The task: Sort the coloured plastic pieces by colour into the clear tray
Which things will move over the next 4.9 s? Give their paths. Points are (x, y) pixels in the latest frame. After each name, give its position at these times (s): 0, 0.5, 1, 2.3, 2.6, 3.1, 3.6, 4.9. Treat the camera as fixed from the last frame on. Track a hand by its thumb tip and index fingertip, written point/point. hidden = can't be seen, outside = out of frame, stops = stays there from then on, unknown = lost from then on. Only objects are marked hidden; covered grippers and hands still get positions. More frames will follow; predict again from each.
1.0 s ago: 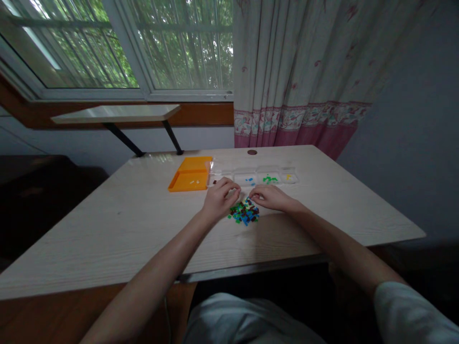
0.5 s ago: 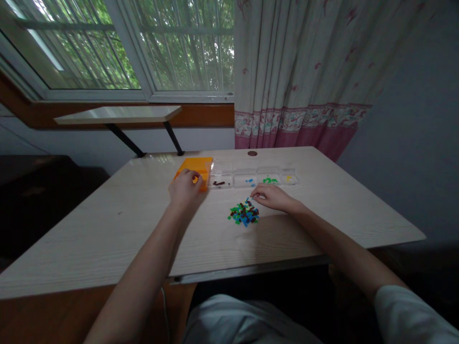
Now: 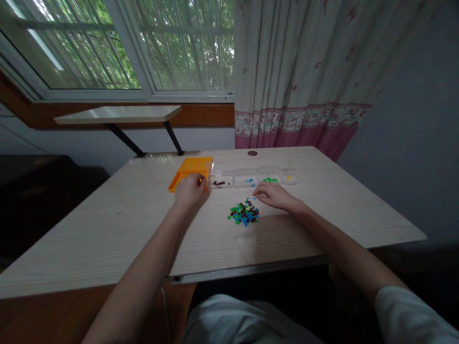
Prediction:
small white plastic piece: hidden hidden (244, 197) (234, 186) (219, 179) (194, 179) stops
small blue plastic piece: (247, 200) (247, 200) (247, 200) (247, 200) (247, 200) (247, 200) (247, 200) (250, 186)
left hand: (205, 181)/(205, 181) (239, 198)/(239, 198) (241, 200)/(241, 200) (233, 188)/(233, 186) (220, 180)/(219, 180) (194, 179)/(191, 181) (239, 193)/(239, 192) (240, 195)/(247, 193)
right hand: (259, 196)/(254, 196) (252, 195)/(251, 195) (250, 199)/(247, 197) (255, 200)/(255, 199) (256, 200)/(255, 200) (256, 199)/(256, 200) (251, 192)/(251, 194) (253, 188)/(251, 187)

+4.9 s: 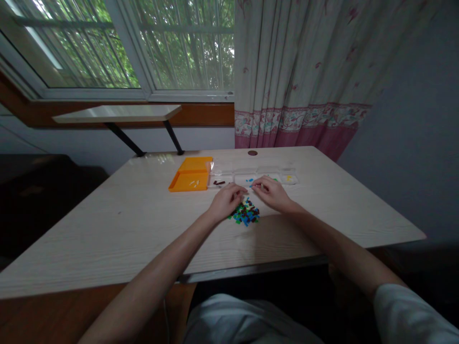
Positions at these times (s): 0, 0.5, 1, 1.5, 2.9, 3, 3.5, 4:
small blue plastic piece: (251, 186) (256, 180) (257, 179) (254, 175) (252, 180) (252, 180) hidden hidden
tiny blue plastic piece: hidden hidden hidden (240, 196) (245, 196) (249, 190) (258, 181) (258, 179)
left hand: (241, 195)/(248, 193) (239, 199)/(249, 197) (238, 196)/(238, 195) (235, 197)/(241, 195) (242, 196)/(243, 196) (237, 198)/(237, 199) (235, 211)/(226, 213) (230, 210)/(230, 212)
right hand: (254, 188)/(252, 187) (260, 181)/(258, 181) (261, 181)/(258, 180) (258, 176)/(257, 176) (249, 198)/(248, 197) (252, 193)/(250, 193) (261, 183)/(258, 182) (261, 182)/(258, 181)

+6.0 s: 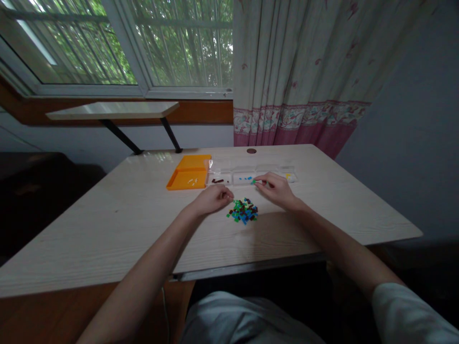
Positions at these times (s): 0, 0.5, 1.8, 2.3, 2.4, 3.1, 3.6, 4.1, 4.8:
green plastic piece: (253, 182) (256, 179) (268, 178) hidden hidden hidden hidden hidden hidden
tiny green plastic piece: hidden hidden (242, 193) (246, 189) (251, 181) (257, 176) (267, 172) (267, 177) hidden
left hand: (232, 200)/(232, 200) (231, 201)/(233, 201) (241, 195)/(240, 192) (238, 195)/(239, 193) (235, 198)/(237, 198) (236, 201)/(238, 202) (235, 196)/(236, 198) (234, 193)/(235, 191) (242, 196)/(241, 195)
right hand: (257, 184)/(254, 181) (259, 182)/(256, 179) (246, 195)/(244, 193) (249, 191)/(247, 190) (255, 184)/(252, 183) (261, 179)/(258, 178) (270, 172)/(269, 173) (250, 189)/(249, 189) (245, 198)/(244, 196)

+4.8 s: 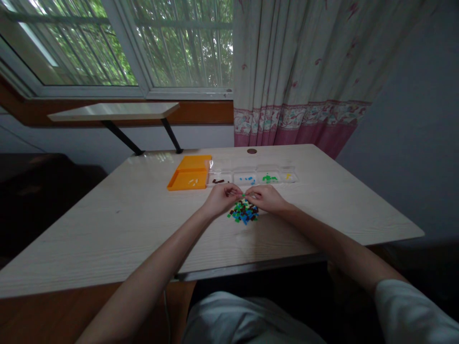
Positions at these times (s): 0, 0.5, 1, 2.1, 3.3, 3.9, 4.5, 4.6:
green plastic piece: (244, 195) (255, 181) (258, 177) (268, 176) hidden hidden hidden hidden
brown plastic piece: hidden hidden (235, 207) (241, 198) (259, 178) (255, 178) (231, 181) (231, 181)
left hand: (243, 197)/(242, 196) (233, 217)/(234, 213) (233, 213)/(234, 213) (242, 197)/(234, 189) (225, 211)/(226, 212) (228, 216)/(230, 215) (231, 203)/(229, 207) (233, 195)/(231, 199)
right hand: (247, 198)/(245, 196) (259, 183)/(257, 182) (263, 179)/(260, 178) (245, 202)/(240, 197) (262, 181)/(259, 177) (258, 181)/(256, 179) (231, 177)/(231, 175) (236, 182)/(234, 180)

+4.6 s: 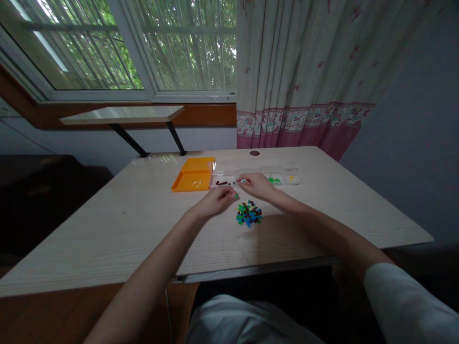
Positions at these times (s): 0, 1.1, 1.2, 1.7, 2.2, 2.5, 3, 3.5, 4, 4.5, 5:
bright green plastic piece: (237, 197) (258, 184) (259, 182) (261, 180) (272, 180) stops
blue plastic brick: hidden hidden hidden hidden (246, 201) (245, 200) (248, 197) (249, 193) (256, 185) (256, 183) (259, 178)
left hand: (237, 197)/(235, 201) (249, 223)/(250, 218) (248, 226)/(252, 223) (248, 216)/(250, 216) (243, 198)/(243, 200) (244, 198)/(243, 202) (244, 197)/(245, 199) (245, 197)/(244, 199) (250, 226)/(256, 222) (248, 223)/(254, 218) (247, 223)/(256, 221)
right hand: (239, 184)/(237, 182) (261, 185)/(258, 181) (263, 183)/(260, 180) (263, 183)/(260, 179) (275, 174)/(274, 173) (272, 178)/(270, 176) (247, 200)/(248, 196) (251, 195)/(250, 192) (258, 188)/(257, 184) (259, 186)/(258, 183) (261, 180)/(261, 177)

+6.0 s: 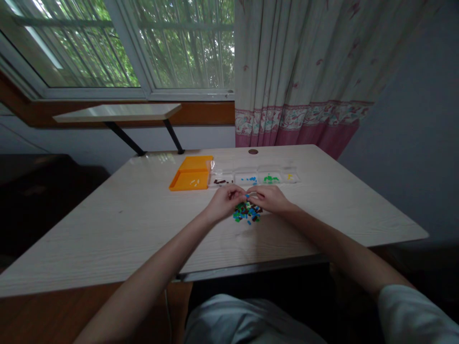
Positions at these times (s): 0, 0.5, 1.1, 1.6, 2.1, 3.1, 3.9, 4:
blue plastic brick: (247, 196) (246, 193) (254, 183) (254, 183) (254, 178) stops
left hand: (246, 197)/(246, 196) (244, 195)/(244, 198) (238, 203)/(248, 201) (242, 203)/(247, 203) (244, 205)/(248, 204) (243, 198)/(244, 198) stops
right hand: (249, 198)/(247, 194) (248, 197)/(245, 193) (257, 186)/(255, 182) (256, 186)/(254, 182) (257, 181)/(257, 179) (245, 199)/(245, 196) (248, 196)/(247, 194) (248, 196)/(246, 195)

